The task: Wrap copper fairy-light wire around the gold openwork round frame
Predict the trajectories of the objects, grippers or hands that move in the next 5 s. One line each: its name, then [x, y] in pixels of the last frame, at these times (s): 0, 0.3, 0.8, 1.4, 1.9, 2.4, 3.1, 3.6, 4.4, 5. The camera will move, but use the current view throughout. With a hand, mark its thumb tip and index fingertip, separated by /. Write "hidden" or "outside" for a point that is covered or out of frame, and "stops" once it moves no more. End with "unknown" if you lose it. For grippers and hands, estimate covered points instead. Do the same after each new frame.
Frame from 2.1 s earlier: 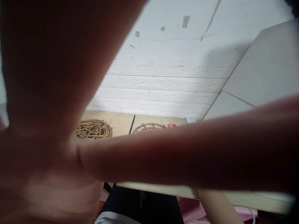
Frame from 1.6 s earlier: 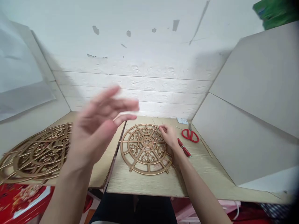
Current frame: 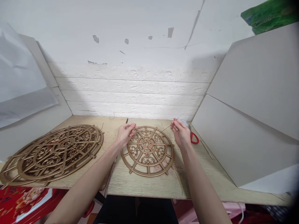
red metallic cylindrical tool: [183, 149] [183, 149] [183, 149] [183, 149] [183, 149] [182, 143] [149, 139] [142, 131] [136, 131] [124, 125]
thin copper wire: [168, 127] [168, 127] [165, 133] [159, 129] [158, 142] [158, 143] [157, 135] [156, 129] [151, 130] [153, 130]
left hand: [137, 124]/[137, 126] [132, 121]/[131, 122] [134, 121]/[135, 120] [140, 127]/[140, 127] [139, 125]/[139, 126] [140, 126]/[140, 127] [151, 137]/[151, 132] [143, 128]/[143, 125] [136, 124]/[138, 123] [127, 117]/[124, 111]
right hand: [174, 121]/[175, 120] [178, 119]/[178, 119] [170, 121]/[172, 119] [161, 129]/[160, 130] [178, 141]/[175, 140] [181, 141]/[181, 141] [150, 133]/[153, 127] [161, 125]/[159, 127] [157, 130]/[155, 127] [159, 127]/[159, 126]

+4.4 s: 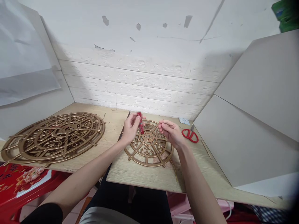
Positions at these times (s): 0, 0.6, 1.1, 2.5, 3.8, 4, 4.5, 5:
red metallic cylindrical tool: [141, 123] [128, 116] [140, 117] [148, 137] [138, 127] [139, 128] [137, 124] [136, 123]
thin copper wire: [155, 124] [157, 124] [156, 122] hidden [145, 123] [145, 124] [153, 122] [154, 123]
left hand: [140, 117]/[142, 116] [131, 108]/[129, 103] [140, 116]/[142, 113] [154, 132]/[154, 128] [139, 116]/[138, 114] [139, 117]/[139, 114] [135, 116]/[133, 115] [131, 117]/[130, 116]
right hand: [161, 125]/[159, 121] [163, 122]/[163, 121] [161, 122]/[161, 122] [154, 127]/[153, 127] [142, 136]/[143, 135] [143, 134]/[142, 135] [164, 121]/[164, 118] [171, 118]/[170, 117]

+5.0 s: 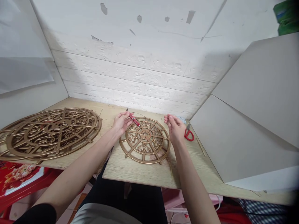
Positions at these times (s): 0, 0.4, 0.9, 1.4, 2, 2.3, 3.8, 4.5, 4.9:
red metallic cylindrical tool: [134, 120] [135, 119] [137, 120] [139, 122] [140, 123] [141, 124] [139, 122] [140, 124] [141, 124]
thin copper wire: [152, 121] [152, 120] [146, 125] [146, 122] hidden hidden [145, 120] hidden hidden
left hand: [130, 114]/[128, 113] [130, 114]/[128, 114] [133, 116]/[129, 116] [134, 116]/[130, 117] [134, 117]/[130, 118] [135, 117]/[130, 119] [133, 116]/[131, 116] [135, 116]/[131, 117] [135, 116]/[131, 117]
right hand: [170, 116]/[169, 115] [166, 117]/[168, 116] [146, 127]/[147, 128] [146, 126]/[147, 128] [146, 128]/[143, 124] [146, 128]/[143, 125] [148, 127]/[147, 125] [145, 129]/[145, 125] [145, 129]/[142, 124]

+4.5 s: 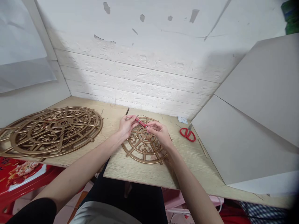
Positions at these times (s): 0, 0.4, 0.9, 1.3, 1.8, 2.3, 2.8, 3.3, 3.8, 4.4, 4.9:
red metallic cylindrical tool: [142, 123] [142, 124] [141, 124] [141, 124] [145, 127] [145, 128] [146, 128] [146, 128] [149, 125] [146, 125] [146, 126]
left hand: [136, 116]/[132, 117] [137, 116]/[132, 117] [138, 115]/[133, 117] [140, 114]/[136, 113] [145, 118]/[141, 116] [145, 119]/[141, 118] [145, 118]/[140, 117] [145, 118]/[141, 116] [142, 116]/[142, 115] stops
right hand: [146, 129]/[147, 125] [146, 129]/[143, 123] [146, 130]/[143, 124] [155, 121]/[151, 120] [147, 127]/[146, 129] [147, 127]/[146, 131] [148, 127]/[146, 130] [146, 127]/[145, 133] [149, 125]/[148, 129] [148, 127]/[147, 131] [148, 127]/[147, 132]

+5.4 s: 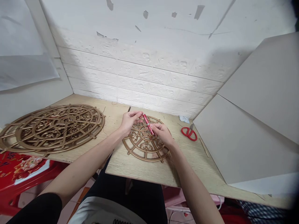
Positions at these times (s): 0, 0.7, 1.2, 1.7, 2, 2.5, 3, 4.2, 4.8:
red metallic cylindrical tool: [149, 124] [148, 125] [149, 125] [143, 118] stops
left hand: [143, 113]/[143, 113] [145, 113]/[145, 114] [147, 117]/[142, 116] [136, 114]/[133, 114] [135, 115]/[132, 115] [137, 116]/[135, 116] stops
right hand: [150, 125]/[148, 131] [149, 125]/[146, 130] [150, 124]/[147, 127] [154, 124]/[156, 119] [154, 122]/[155, 120] [155, 121]/[153, 122] [154, 122]/[155, 119] [157, 121]/[157, 119] [157, 121]/[162, 116]

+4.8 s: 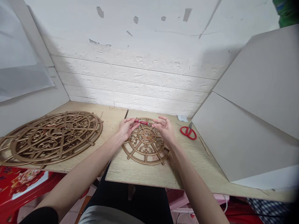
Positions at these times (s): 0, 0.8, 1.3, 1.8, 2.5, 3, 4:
thin copper wire: [151, 123] [151, 123] [146, 131] [152, 123] [150, 123] hidden hidden
left hand: [135, 119]/[133, 119] [135, 120]/[133, 119] [135, 118]/[133, 118] [135, 118]/[133, 118] [136, 119]/[135, 119] [139, 122]/[139, 121] [140, 122]/[140, 122]
right hand: [154, 123]/[160, 118] [155, 124]/[155, 121] [144, 137]/[144, 137] [153, 124]/[153, 124] [152, 125]/[152, 124] [151, 127]/[150, 124] [150, 128]/[149, 126]

